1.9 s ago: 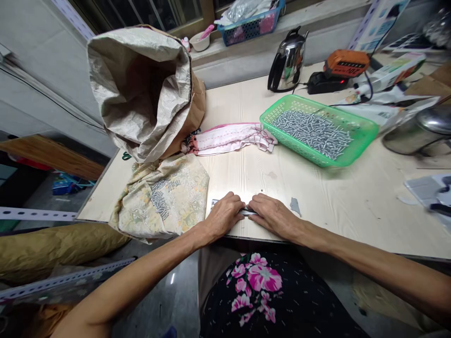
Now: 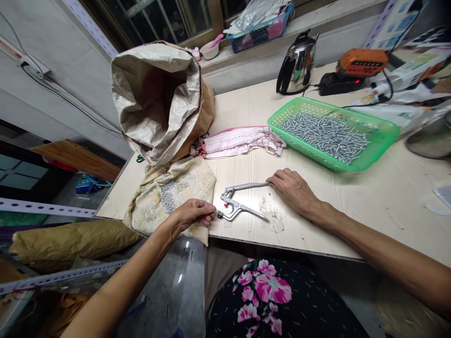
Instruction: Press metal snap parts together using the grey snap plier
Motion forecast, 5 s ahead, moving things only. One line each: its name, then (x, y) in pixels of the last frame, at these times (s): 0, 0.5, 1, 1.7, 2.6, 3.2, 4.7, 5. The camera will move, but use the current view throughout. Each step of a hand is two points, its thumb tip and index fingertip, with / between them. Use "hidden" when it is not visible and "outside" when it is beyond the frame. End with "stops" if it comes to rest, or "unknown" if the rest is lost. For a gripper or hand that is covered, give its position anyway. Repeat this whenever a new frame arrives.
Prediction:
grey metal snap plier: (237, 206) (227, 200) (227, 200) (230, 205) (236, 205) (238, 205) (239, 212) (240, 212)
left hand: (218, 210)/(214, 214) (242, 208)/(240, 212) (184, 185)/(185, 189) (202, 193)/(203, 194) (226, 213)/(222, 215) (230, 218)/(219, 217) (229, 225)/(218, 227) (233, 218)/(228, 214)
right hand: (273, 183)/(269, 183) (237, 212)/(234, 210) (304, 143)/(301, 129) (245, 208)/(248, 212) (251, 208)/(249, 213) (248, 209)/(248, 214) (258, 220)/(251, 189) (259, 217)/(254, 199)

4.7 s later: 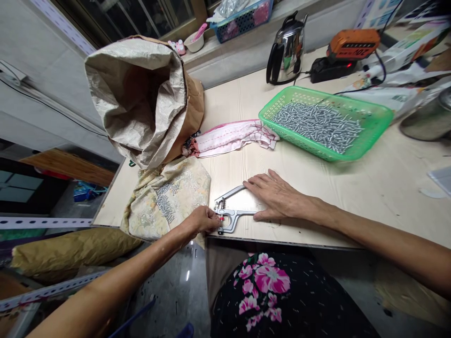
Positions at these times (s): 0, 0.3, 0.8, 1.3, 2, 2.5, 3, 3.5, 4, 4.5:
grey metal snap plier: (233, 213) (234, 212) (249, 207) (233, 214) (228, 215) (229, 210) (230, 205) (236, 209) stops
left hand: (226, 224)/(215, 228) (229, 217)/(224, 214) (247, 212)/(246, 208) (223, 202)/(218, 203) (210, 218)/(211, 224) (275, 202)/(277, 189) (262, 235)/(254, 208) (176, 185)/(179, 189) (216, 216)/(217, 218) (220, 214)/(219, 218)
right hand: (254, 217)/(245, 187) (255, 215)/(249, 196) (253, 211)/(256, 208) (254, 201)/(249, 186) (253, 187)/(252, 189) unknown

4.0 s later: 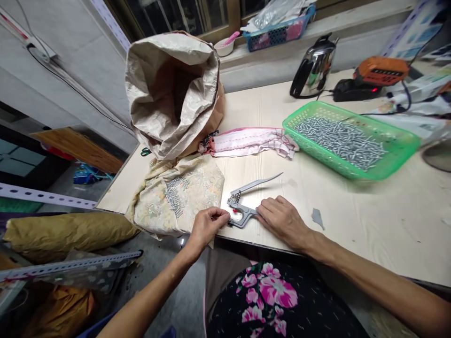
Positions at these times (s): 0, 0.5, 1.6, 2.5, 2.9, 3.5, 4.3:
grey metal snap plier: (246, 210) (247, 211) (246, 212) (264, 210) (265, 210) (252, 208) (246, 212)
left hand: (230, 216)/(229, 219) (233, 215)/(230, 219) (236, 217)/(228, 224) (265, 218)/(264, 205) (267, 216)/(259, 216) (258, 227)/(259, 210) (232, 216)/(226, 221)
right hand: (258, 211)/(262, 218) (259, 210)/(263, 217) (264, 219)/(258, 187) (272, 218)/(268, 208) (271, 211)/(271, 218) (272, 203)/(265, 194) (263, 220)/(266, 220)

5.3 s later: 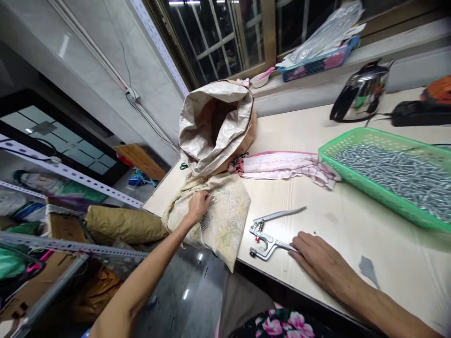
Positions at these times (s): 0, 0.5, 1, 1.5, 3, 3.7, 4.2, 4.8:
grey metal snap plier: (271, 240) (271, 240) (269, 240) (270, 240) (269, 240) (290, 238) (290, 236) (274, 241)
left hand: (211, 196)/(210, 199) (210, 198)/(212, 199) (215, 202)/(218, 203) (255, 243)/(251, 244) (256, 246)/(248, 253) (289, 251)/(289, 231) (292, 251)/(291, 229) (281, 259)/(274, 250)
right hand: (292, 250)/(296, 255) (292, 248)/(296, 254) (291, 247)/(295, 253) (296, 246)/(298, 258) (294, 253)/(290, 219) (301, 252)/(300, 241) (299, 245)/(295, 227) (298, 230)/(299, 228)

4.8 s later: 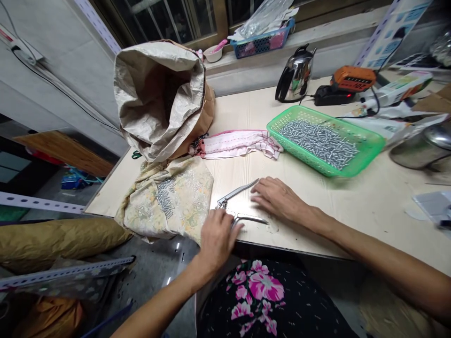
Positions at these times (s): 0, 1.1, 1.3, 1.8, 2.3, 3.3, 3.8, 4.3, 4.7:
grey metal snap plier: (235, 212) (236, 210) (235, 210) (235, 211) (234, 211) (235, 211) (235, 211) (241, 206) (252, 205)
left hand: (241, 225)/(235, 220) (181, 159)/(182, 161) (177, 174)/(178, 177) (176, 178)/(180, 180) (217, 216)/(216, 219) (226, 219)/(221, 224) (228, 219)/(219, 225) (242, 217)/(240, 200) (252, 211)/(252, 204)
right hand: (253, 198)/(254, 196) (252, 211)/(255, 215) (252, 212)/(254, 216) (252, 212)/(254, 216) (255, 208)/(258, 218) (250, 220)/(250, 205) (255, 218)/(248, 186) (255, 217)/(254, 199) (258, 210)/(257, 206)

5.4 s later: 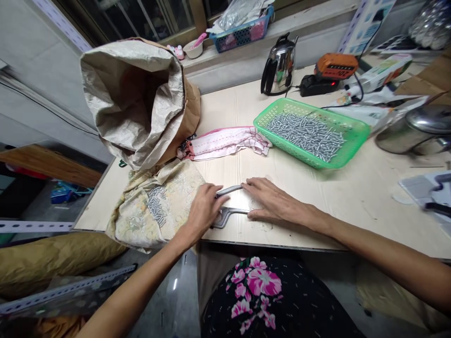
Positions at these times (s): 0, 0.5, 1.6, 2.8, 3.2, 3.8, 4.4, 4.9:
left hand: (227, 198)/(224, 192) (258, 239)/(251, 212) (260, 129)/(252, 115) (173, 187)/(175, 191) (180, 202)/(181, 204) (208, 216)/(209, 222) (213, 219)/(209, 226) (215, 220)/(210, 224)
right hand: (248, 215)/(242, 191) (244, 183)/(245, 184) (244, 212)/(245, 211) (246, 211)/(248, 208) (244, 211)/(248, 214) (247, 211)/(251, 219) (246, 211)/(249, 216) (242, 223)/(237, 189)

